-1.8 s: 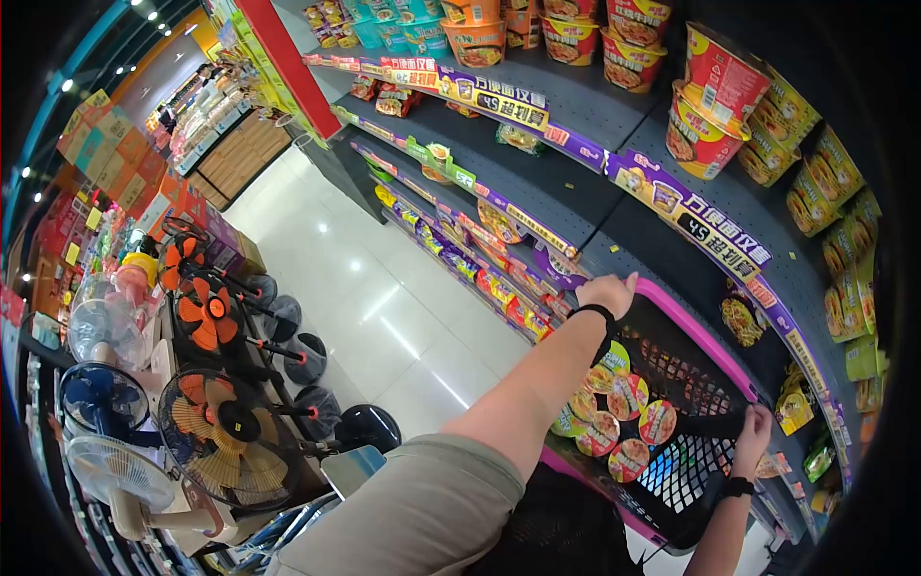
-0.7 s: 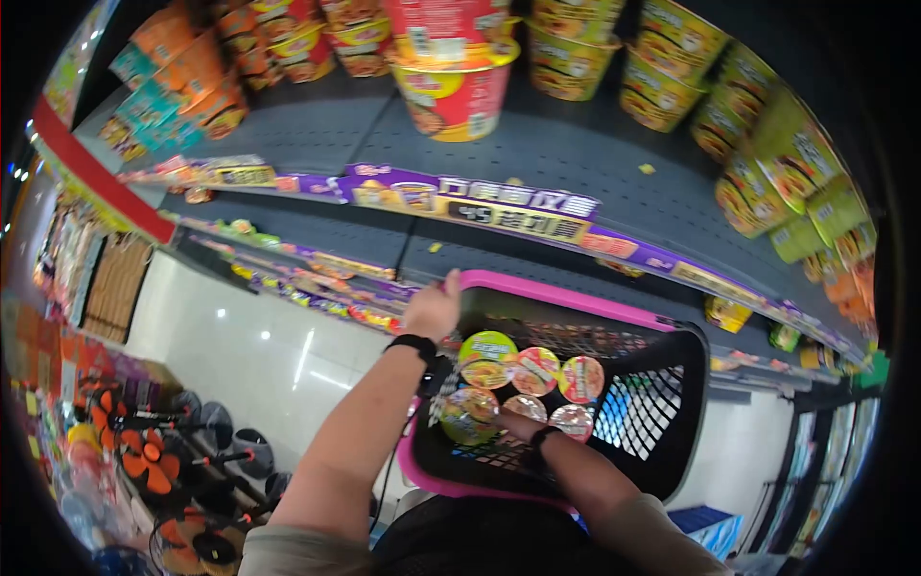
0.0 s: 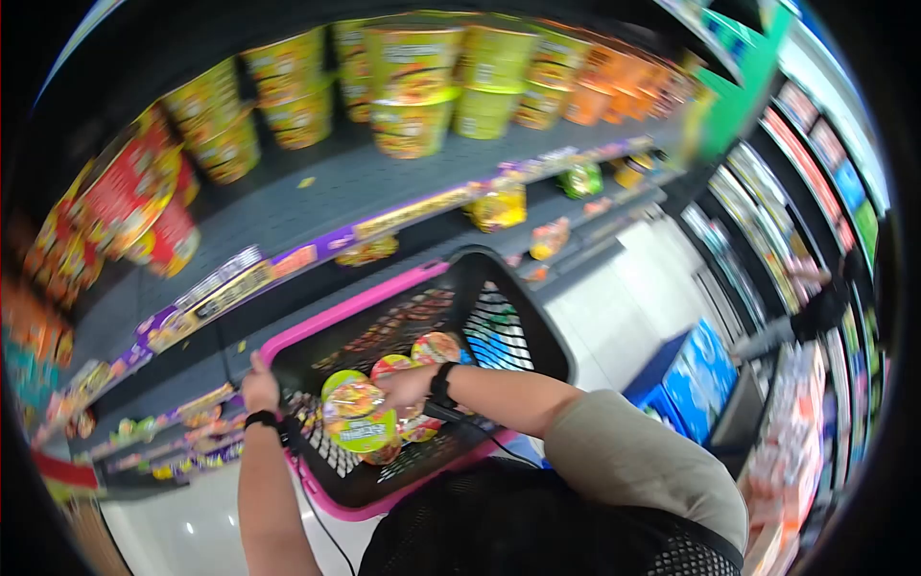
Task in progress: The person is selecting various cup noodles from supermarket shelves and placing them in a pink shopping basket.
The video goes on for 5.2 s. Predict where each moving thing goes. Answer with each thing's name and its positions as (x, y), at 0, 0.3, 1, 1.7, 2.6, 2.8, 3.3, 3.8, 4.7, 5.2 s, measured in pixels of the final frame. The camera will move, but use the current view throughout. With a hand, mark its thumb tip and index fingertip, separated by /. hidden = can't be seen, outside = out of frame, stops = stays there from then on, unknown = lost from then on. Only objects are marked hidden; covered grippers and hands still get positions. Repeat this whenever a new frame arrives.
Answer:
pink and black shopping basket: (410, 382) (410, 372) (369, 383) (406, 381) (403, 383) stops
green noodle cup: (360, 416) (353, 405) (314, 438) (283, 149) (292, 147) (286, 148) (292, 141) (302, 145) stops
right hand: (367, 414)/(372, 399) (376, 410)/(357, 397) (391, 434)/(357, 410) (300, 139)/(304, 154) (288, 171)/(303, 117) (279, 180)/(261, 135) (290, 166)/(293, 122) (491, 289)/(517, 256) (497, 293)/(508, 286) (496, 294)/(510, 286)

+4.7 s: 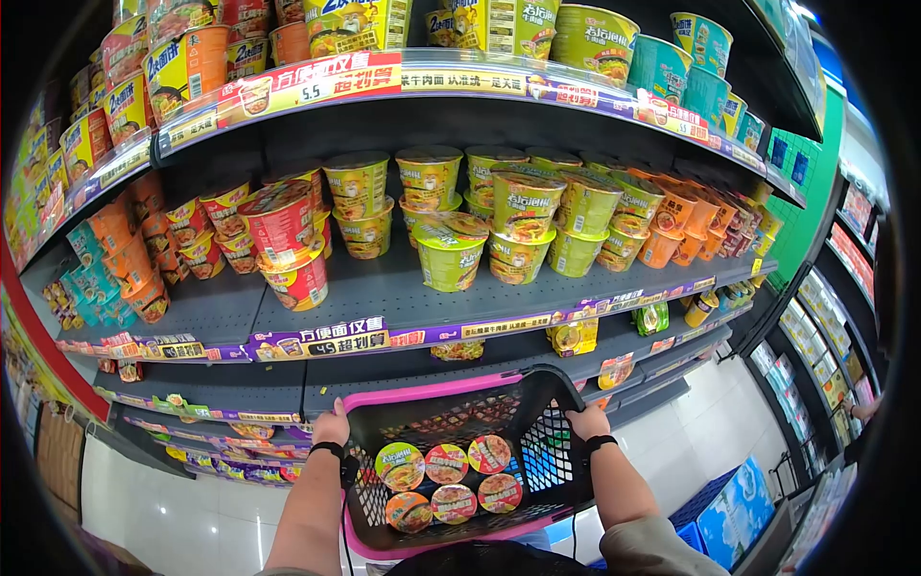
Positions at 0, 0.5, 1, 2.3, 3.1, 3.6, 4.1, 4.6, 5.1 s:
green noodle cup: (400, 467) (400, 467) (400, 467) (400, 467) (400, 465) (399, 469) (403, 463) (456, 292) (444, 195)
right hand: (569, 413)/(581, 410) (569, 413)/(582, 410) (570, 412)/(582, 408) (420, 466)/(426, 465) (414, 468)/(423, 469) (413, 469)/(415, 468) (431, 456)/(424, 451) (494, 295)/(480, 277) (475, 182)/(467, 195)

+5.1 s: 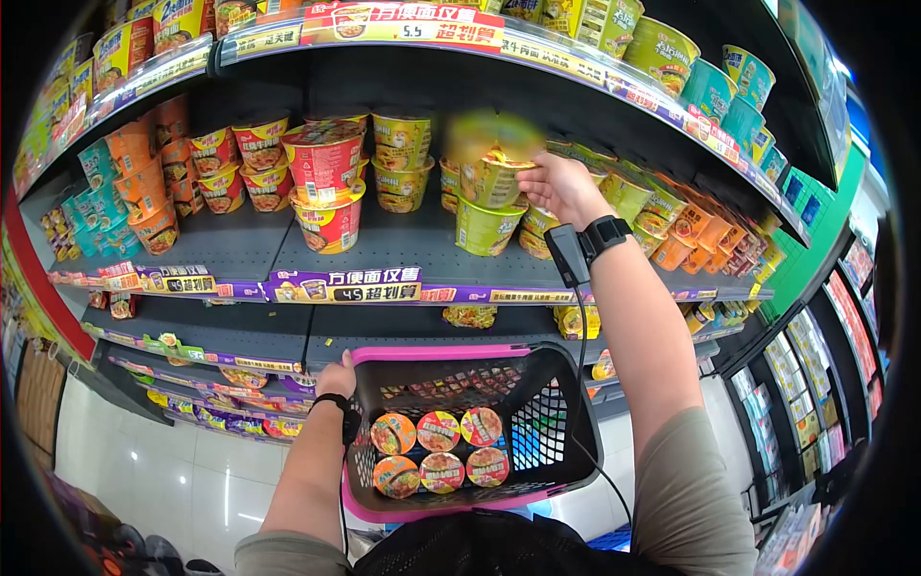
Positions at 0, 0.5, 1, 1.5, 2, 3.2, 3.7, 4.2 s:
right hand: (537, 155)/(526, 166) (536, 153)/(534, 161) (561, 298)/(569, 315) (565, 386)/(580, 381) stops

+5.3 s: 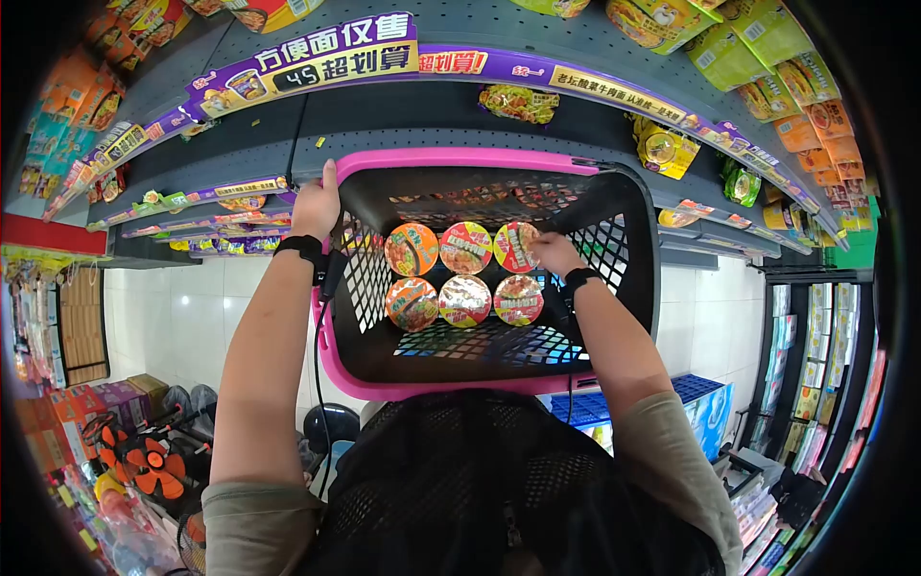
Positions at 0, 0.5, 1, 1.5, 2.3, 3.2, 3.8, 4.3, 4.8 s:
red noodle cup: (518, 300) (518, 299) (513, 298) (516, 288) (514, 267) outside outside outside outside
right hand: (531, 247)/(533, 248) (529, 298)/(540, 294) (520, 303)/(528, 303) (530, 292)/(538, 289) (551, 288)/(544, 270) outside outside outside outside

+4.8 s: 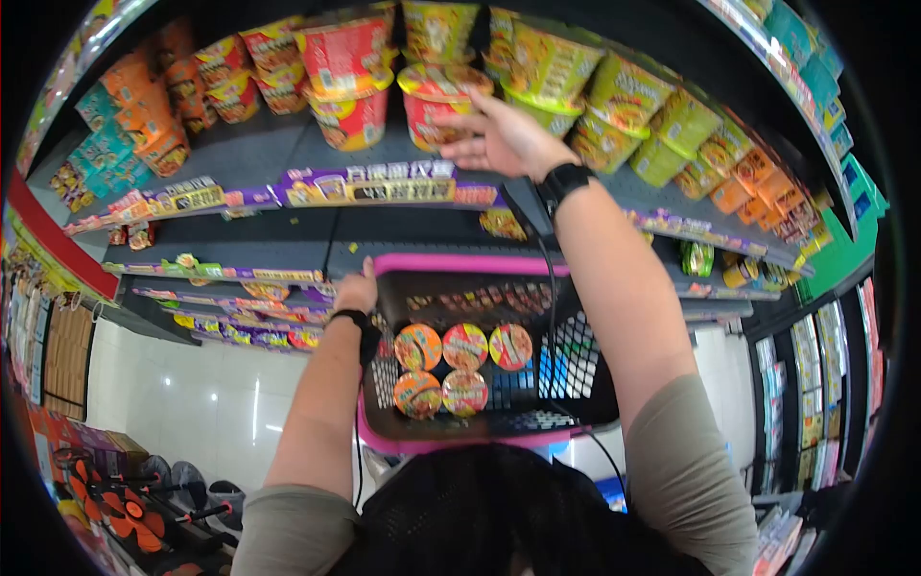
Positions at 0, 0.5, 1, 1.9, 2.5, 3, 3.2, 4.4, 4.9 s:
red noodle cup: (442, 105) (433, 86) stops
right hand: (467, 77)/(437, 104) (469, 89)/(459, 99) (614, 163)/(588, 157) (609, 324)/(616, 327) (610, 325)/(620, 328) (610, 326)/(621, 328) (611, 327)/(621, 328) (620, 311)/(628, 314) (522, 287)/(523, 296)

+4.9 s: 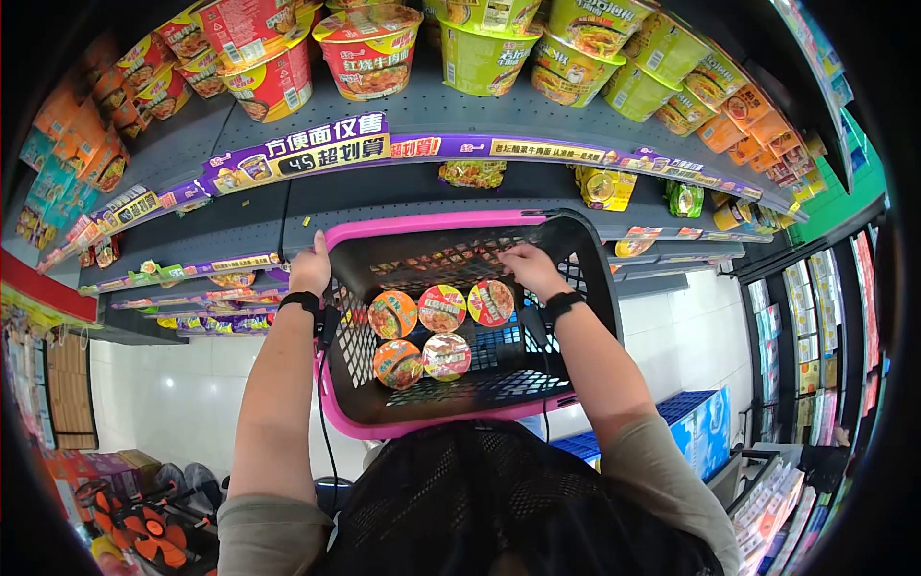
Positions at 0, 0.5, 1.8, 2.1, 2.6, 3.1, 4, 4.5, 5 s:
red noodle cup: (491, 302) (491, 301) (494, 302) (498, 295) (505, 282) (504, 294) outside outside outside
right hand: (497, 256)/(500, 265) (484, 308)/(495, 312) (503, 310)/(509, 308) (512, 296)/(515, 292) (533, 295)/(528, 282) (549, 315)/(538, 282) outside outside (560, 256)/(564, 251)

